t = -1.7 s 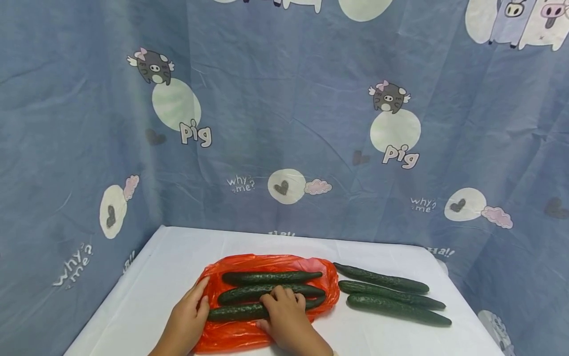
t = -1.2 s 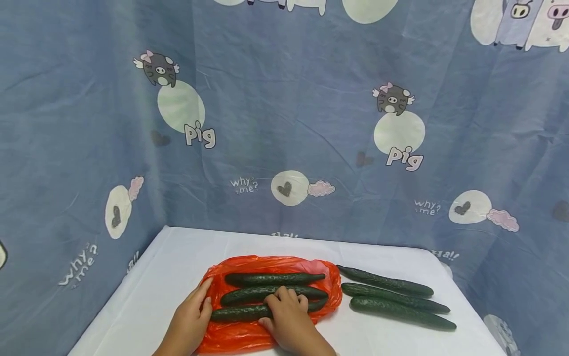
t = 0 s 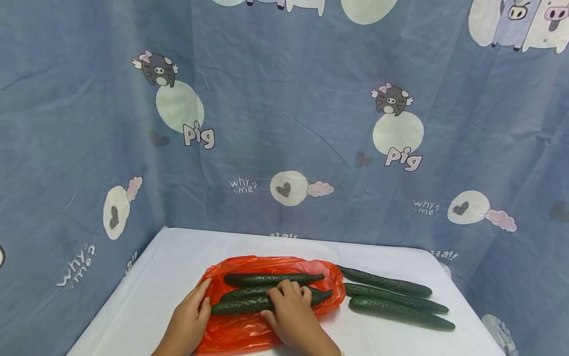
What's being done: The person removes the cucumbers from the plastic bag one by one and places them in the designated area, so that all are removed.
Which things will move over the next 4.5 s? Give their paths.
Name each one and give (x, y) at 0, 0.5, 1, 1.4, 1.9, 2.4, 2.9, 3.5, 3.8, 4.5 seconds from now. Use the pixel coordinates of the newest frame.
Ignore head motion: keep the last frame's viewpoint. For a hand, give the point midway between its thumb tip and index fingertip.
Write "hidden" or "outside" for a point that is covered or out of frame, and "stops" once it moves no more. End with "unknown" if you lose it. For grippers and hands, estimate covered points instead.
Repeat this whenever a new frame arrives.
dark green cucumber: (270, 304) (272, 300) (271, 297) (272, 295) (286, 301) (313, 311) (338, 313) (367, 314) (377, 315) (389, 318)
right hand: (256, 302) (257, 300) (256, 297) (257, 294) (277, 299) (295, 307) (317, 310) (345, 311) (354, 311) (364, 314)

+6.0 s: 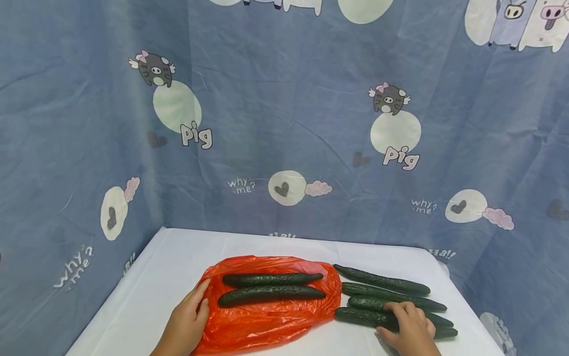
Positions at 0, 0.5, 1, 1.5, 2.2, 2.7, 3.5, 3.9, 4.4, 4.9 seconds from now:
right hand: (368, 317) (350, 310) (326, 308) (298, 296) (270, 292) (255, 293) (254, 298) stops

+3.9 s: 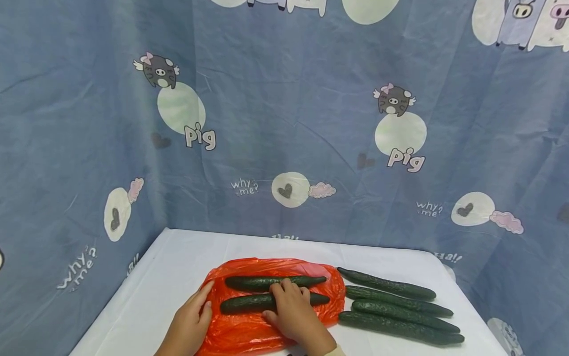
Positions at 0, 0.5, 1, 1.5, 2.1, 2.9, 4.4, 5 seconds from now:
dark green cucumber: (275, 302) (275, 304) (274, 303) (274, 302) (273, 296) (281, 292) (354, 322) (377, 325)
right hand: (257, 303) (257, 304) (257, 305) (257, 303) (257, 297) (265, 295) (331, 321) (352, 324)

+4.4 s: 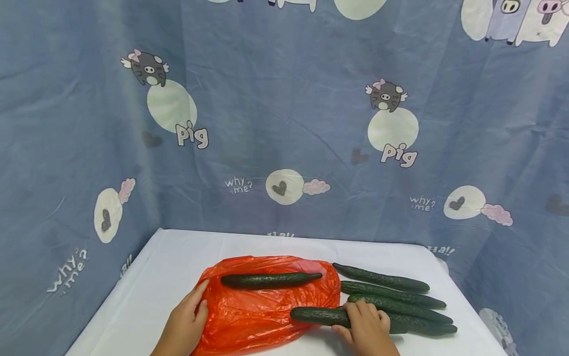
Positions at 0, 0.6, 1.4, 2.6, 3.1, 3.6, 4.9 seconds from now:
dark green cucumber: (349, 317) (373, 319) (392, 325) (398, 336) stops
right hand: (327, 317) (348, 319) (368, 323) (372, 336) (373, 338) unknown

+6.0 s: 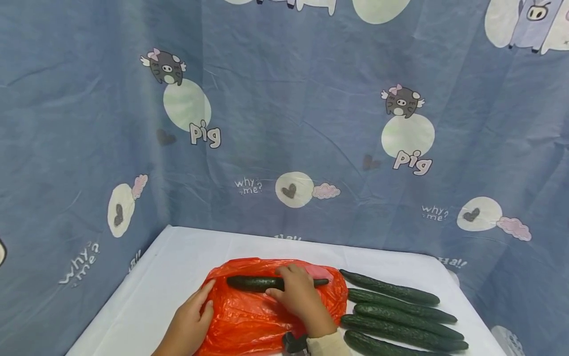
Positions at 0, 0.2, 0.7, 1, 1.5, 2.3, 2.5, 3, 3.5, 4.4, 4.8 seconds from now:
dark green cucumber: (277, 285) (277, 285) (277, 284) (277, 285) (277, 284) (279, 289) (281, 291) (299, 295) (319, 301) (350, 319) (370, 327)
right hand: (262, 282) (262, 285) (264, 284) (264, 284) (263, 284) (265, 290) (268, 293) (284, 296) (303, 302) (333, 319) (352, 326)

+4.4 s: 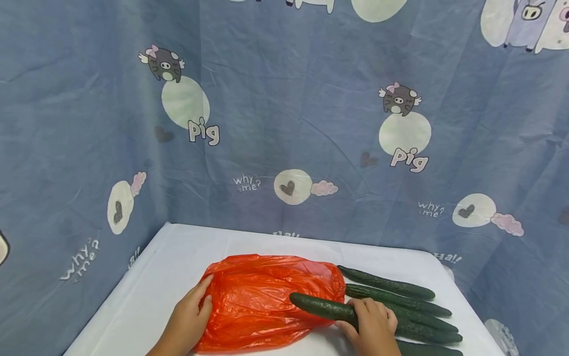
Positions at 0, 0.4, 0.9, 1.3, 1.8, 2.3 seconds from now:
dark green cucumber: (348, 313) (367, 321) (385, 333) (393, 343) (397, 351) (397, 354)
right hand: (331, 313) (350, 320) (367, 332) (376, 341) (382, 353) (381, 355)

